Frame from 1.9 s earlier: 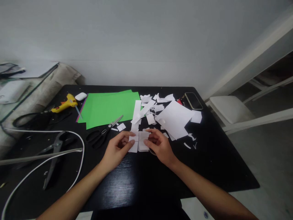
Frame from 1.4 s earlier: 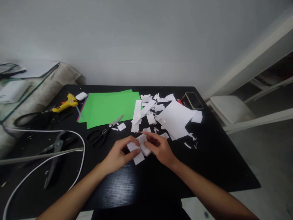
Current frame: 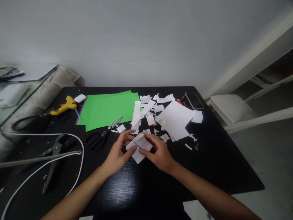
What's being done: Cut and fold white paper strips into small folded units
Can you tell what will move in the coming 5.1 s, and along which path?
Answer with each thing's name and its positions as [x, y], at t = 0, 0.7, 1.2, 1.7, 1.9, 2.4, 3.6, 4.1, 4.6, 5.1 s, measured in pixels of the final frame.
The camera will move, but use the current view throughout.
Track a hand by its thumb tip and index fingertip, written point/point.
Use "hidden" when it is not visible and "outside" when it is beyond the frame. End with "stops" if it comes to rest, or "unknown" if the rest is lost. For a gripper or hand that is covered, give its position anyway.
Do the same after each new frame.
folded white paper assembly: [139, 148] [139, 147] [138, 147] [137, 150] [138, 150] [136, 154] [138, 142] [138, 142] [139, 149] [139, 151]
left hand: [137, 145]/[135, 132] [137, 148]/[136, 133] [136, 146]/[134, 132] [136, 143]/[131, 142] [137, 144]/[134, 143] [134, 148]/[137, 144] [130, 140]/[127, 135] [129, 139]/[127, 136] [136, 145]/[135, 135] [132, 140]/[132, 142]
right hand: [140, 151]/[141, 134] [144, 143]/[143, 133] [145, 143]/[145, 132] [142, 147]/[144, 139] [142, 146]/[144, 140] [141, 155]/[138, 140] [148, 149]/[146, 128] [147, 149]/[146, 137] [142, 150]/[146, 141] [142, 150]/[143, 142]

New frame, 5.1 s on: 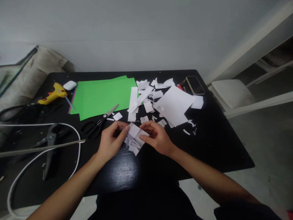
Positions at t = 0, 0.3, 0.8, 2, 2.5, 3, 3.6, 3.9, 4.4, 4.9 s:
folded white paper assembly: [136, 138] [136, 137] [135, 136] [135, 139] [136, 141] [137, 145] [136, 141] [137, 141] [138, 139] [139, 137]
left hand: [129, 127]/[128, 129] [127, 124]/[126, 128] [125, 123]/[124, 126] [136, 134]/[132, 125] [134, 130]/[132, 127] [137, 134]/[132, 132] [134, 132]/[132, 132] [133, 130]/[130, 130] [136, 134]/[131, 132] [134, 132]/[131, 131]
right hand: [139, 137]/[141, 129] [139, 136]/[140, 129] [140, 136]/[141, 128] [138, 138]/[140, 128] [139, 135]/[142, 131] [136, 137]/[144, 135] [137, 137]/[141, 132] [137, 137]/[141, 135] [138, 137]/[140, 135] [141, 133]/[140, 133]

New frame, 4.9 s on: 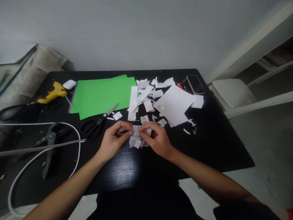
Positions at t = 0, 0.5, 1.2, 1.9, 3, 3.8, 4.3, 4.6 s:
left hand: [134, 132]/[131, 130] [134, 133]/[132, 131] [136, 134]/[132, 130] [134, 134]/[134, 130] [133, 136]/[134, 136] [129, 134]/[130, 134] [133, 133]/[133, 134] [134, 132]/[133, 133]

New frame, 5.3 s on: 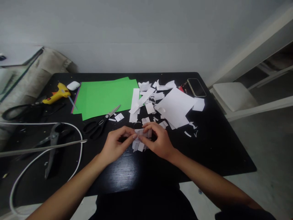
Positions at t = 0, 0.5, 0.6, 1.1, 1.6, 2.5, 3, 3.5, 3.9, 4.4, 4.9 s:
folded white paper assembly: [141, 139] [140, 139] [140, 139] [139, 138] [139, 141] [138, 143] [137, 137] [139, 134] stops
left hand: [136, 136]/[135, 136] [137, 135]/[135, 136] [137, 134]/[135, 135] [136, 132]/[133, 133] [135, 132]/[134, 134] [136, 132]/[134, 131] [130, 127]/[131, 127] [139, 138]/[139, 131] [136, 135]/[136, 127] [137, 135]/[137, 130] [135, 132]/[130, 128]
right hand: [139, 137]/[145, 134] [139, 138]/[144, 133] [140, 138]/[144, 132] [142, 137]/[141, 131] [144, 135]/[137, 135] [144, 137]/[138, 137] [141, 134]/[144, 126] [143, 129]/[148, 121] [141, 136]/[144, 121] [139, 136]/[140, 131] [138, 135]/[148, 129]

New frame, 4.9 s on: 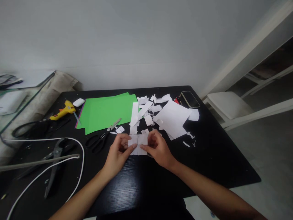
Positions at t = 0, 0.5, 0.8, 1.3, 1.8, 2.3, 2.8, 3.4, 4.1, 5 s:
folded white paper assembly: [138, 145] [138, 146] [138, 147] [139, 147] [139, 145] [139, 146] [139, 150] [139, 153] [137, 152] [139, 139]
left hand: [136, 144]/[131, 140] [136, 145]/[133, 140] [139, 146]/[136, 146] [138, 146]/[139, 145] [137, 144]/[138, 143] [138, 145]/[139, 145] [138, 147]/[137, 148] [138, 147]/[135, 149] [136, 143]/[135, 146] [138, 144]/[136, 147]
right hand: [139, 147]/[147, 140] [137, 154]/[140, 144] [138, 147]/[142, 146] [140, 145]/[141, 145] [141, 144]/[142, 140] [140, 146]/[142, 144] [139, 147]/[142, 147] [139, 147]/[140, 145] [137, 148]/[142, 148] [138, 148]/[141, 142]

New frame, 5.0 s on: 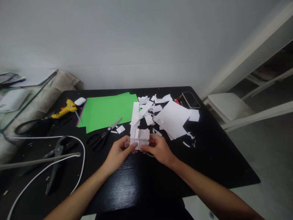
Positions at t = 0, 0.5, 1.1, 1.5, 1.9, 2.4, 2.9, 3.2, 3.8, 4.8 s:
folded white paper assembly: [140, 139] [124, 147] [132, 161] stops
roll of tape: [151, 153] [151, 153] [154, 146] [156, 145] [154, 146] [154, 146] [152, 148] stops
small folded white paper piece: [146, 132] [146, 132] [146, 132] [146, 132] [144, 133] [146, 133] [146, 133] [146, 133] [147, 135] [140, 143]
left hand: [139, 143]/[136, 146] [119, 142]/[123, 141] [136, 167]/[139, 148] stops
right hand: [139, 147]/[141, 142] [149, 133]/[150, 130] [153, 158]/[148, 139] [154, 154]/[150, 138] [144, 135]/[143, 136] [154, 129]/[150, 126] [144, 136]/[140, 131] [145, 136]/[141, 129] [147, 134]/[143, 130] [146, 141]/[144, 146]

